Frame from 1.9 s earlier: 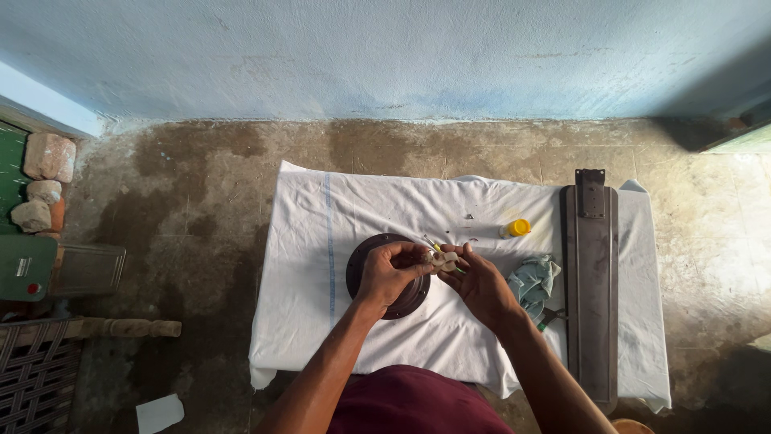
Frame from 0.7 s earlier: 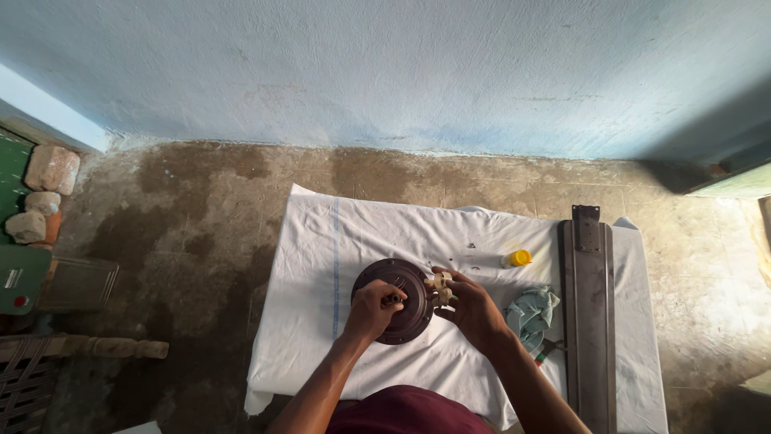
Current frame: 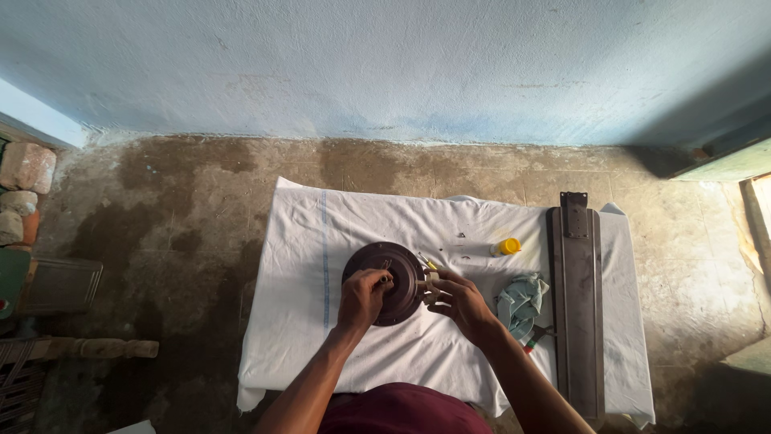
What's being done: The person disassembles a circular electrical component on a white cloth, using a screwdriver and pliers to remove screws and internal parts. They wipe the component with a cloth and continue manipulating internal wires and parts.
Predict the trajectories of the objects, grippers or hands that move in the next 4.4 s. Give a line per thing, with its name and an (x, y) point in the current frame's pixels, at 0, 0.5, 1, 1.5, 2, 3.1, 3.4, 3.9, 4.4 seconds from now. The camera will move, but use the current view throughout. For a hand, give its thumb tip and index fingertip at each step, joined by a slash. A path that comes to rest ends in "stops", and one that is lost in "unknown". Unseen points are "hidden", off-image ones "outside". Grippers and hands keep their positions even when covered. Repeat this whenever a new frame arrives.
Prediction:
round dark brown fan motor: (383, 283) (379, 276) (384, 271) (383, 273) (387, 272) (390, 273) (384, 272) (374, 252) (353, 245)
off-white plastic connector with ring: (431, 281) (421, 276) (409, 278) (405, 283) (413, 271) (440, 280) (424, 270) (416, 231) (370, 232)
left hand: (391, 283)/(390, 278) (392, 278)/(390, 269) (383, 278)/(388, 262) (378, 278)/(388, 261) (384, 282)/(390, 263) (379, 269)/(372, 263) (378, 265)/(373, 261) (344, 259)/(335, 248) (345, 261)/(356, 213)
right hand: (436, 281)/(425, 271) (415, 286)/(416, 272) (408, 295)/(415, 274) (405, 294)/(415, 276) (417, 281)/(411, 275) (441, 284)/(431, 287) (426, 271)/(419, 274) (414, 238)/(414, 242) (368, 245)/(375, 231)

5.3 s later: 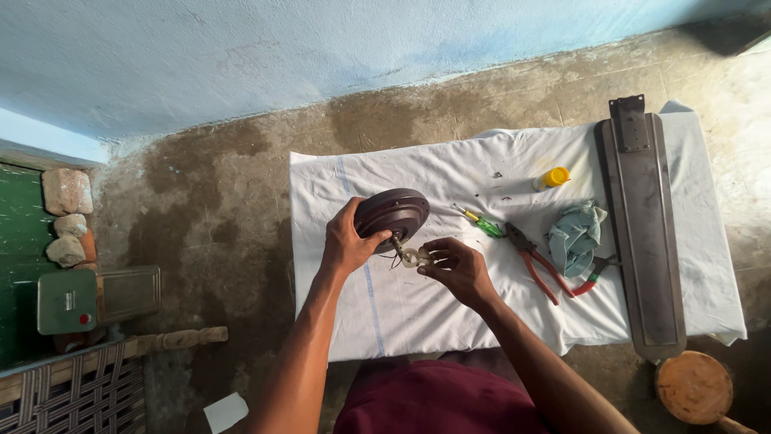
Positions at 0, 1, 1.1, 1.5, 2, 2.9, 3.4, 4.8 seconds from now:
off-white plastic connector with ring: (417, 257) (411, 247) (411, 245) (409, 244) (405, 244) (408, 246) (415, 249) (443, 276)
left hand: (390, 232)/(372, 205) (398, 228)/(378, 199) (399, 229)/(379, 201) (399, 230)/(379, 200) (403, 232)/(382, 201) stops
right hand: (423, 269)/(427, 248) (418, 254)/(418, 229) (419, 251)/(418, 228) (417, 251)/(414, 235) (419, 249)/(412, 239) (414, 246)/(410, 248) (425, 250)/(414, 250) (430, 259)/(418, 263)

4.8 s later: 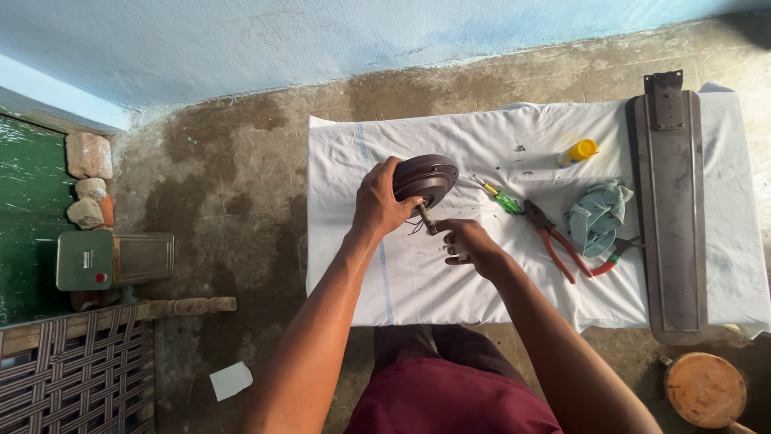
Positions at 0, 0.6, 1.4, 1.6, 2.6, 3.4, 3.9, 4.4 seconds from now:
off-white plastic connector with ring: (458, 247) (456, 237) (454, 222) (438, 219) (432, 219) (430, 221) stops
left hand: (423, 198)/(404, 166) (422, 203)/(403, 169) (426, 204)/(408, 169) (426, 202)/(409, 168) (426, 203)/(409, 170) (424, 212)/(407, 170) stops
right hand: (446, 229)/(434, 233) (426, 231)/(433, 231) (460, 230)/(452, 215) (440, 225)/(437, 213) (442, 218)/(436, 218) (437, 210)/(431, 223) (433, 214)/(427, 226) (432, 213)/(424, 224)

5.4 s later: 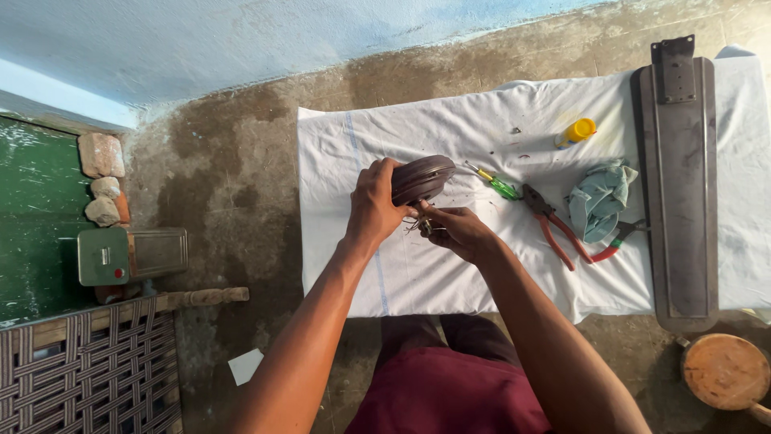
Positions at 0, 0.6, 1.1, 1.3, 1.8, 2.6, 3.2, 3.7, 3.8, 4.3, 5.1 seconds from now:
off-white plastic connector with ring: (424, 223) (424, 223) (424, 223) (428, 232) (427, 244) (421, 225) (422, 224) (422, 222) (422, 222) (433, 232) (448, 216)
right hand: (424, 203)/(419, 219) (422, 205)/(421, 222) (431, 223)/(427, 220) (437, 236)/(432, 229) (438, 239)/(430, 238) (431, 216)/(425, 224) (430, 213)/(425, 219) (432, 215)/(423, 220) (431, 214)/(423, 221) (439, 225)/(432, 233) (463, 216)/(451, 213)

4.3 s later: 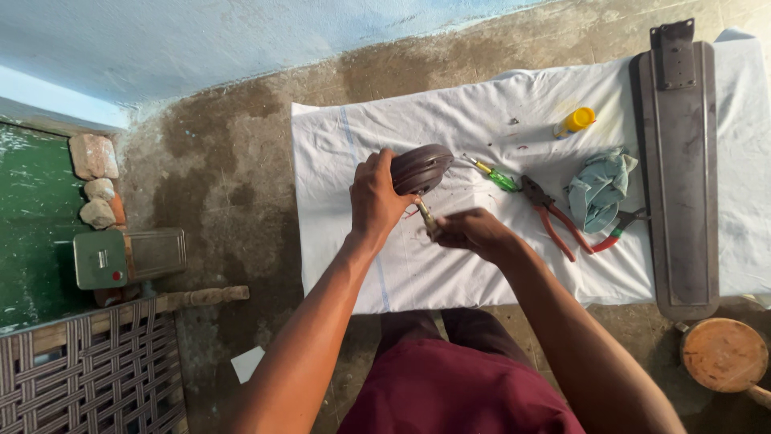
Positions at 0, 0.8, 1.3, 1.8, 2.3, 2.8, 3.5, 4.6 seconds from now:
off-white plastic connector with ring: (436, 227) (451, 210) (457, 192) (449, 196) (430, 201) (420, 200) (422, 203) (425, 206)
left hand: (419, 199)/(398, 164) (420, 198)/(395, 161) (419, 196)/(395, 161) (417, 193)/(394, 160) (412, 197)/(396, 154) (403, 192)/(401, 147) (407, 195)/(403, 149) (423, 200)/(407, 153)
right hand: (442, 219)/(435, 227) (466, 210)/(455, 207) (462, 203)/(449, 201) (457, 206)/(447, 207) (447, 191)/(436, 195) (431, 199)/(427, 202) stops

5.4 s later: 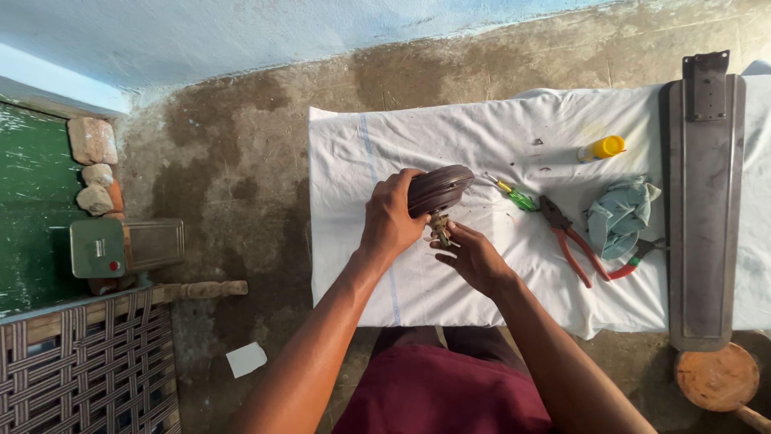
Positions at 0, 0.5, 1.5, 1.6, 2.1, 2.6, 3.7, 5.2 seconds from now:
right hand: (453, 222)/(435, 226) (437, 236)/(433, 234) (421, 244)/(453, 220) (421, 240)/(451, 222) (424, 241)/(453, 220) (425, 237)/(453, 217) (533, 150)/(529, 141) (446, 218)/(443, 212)

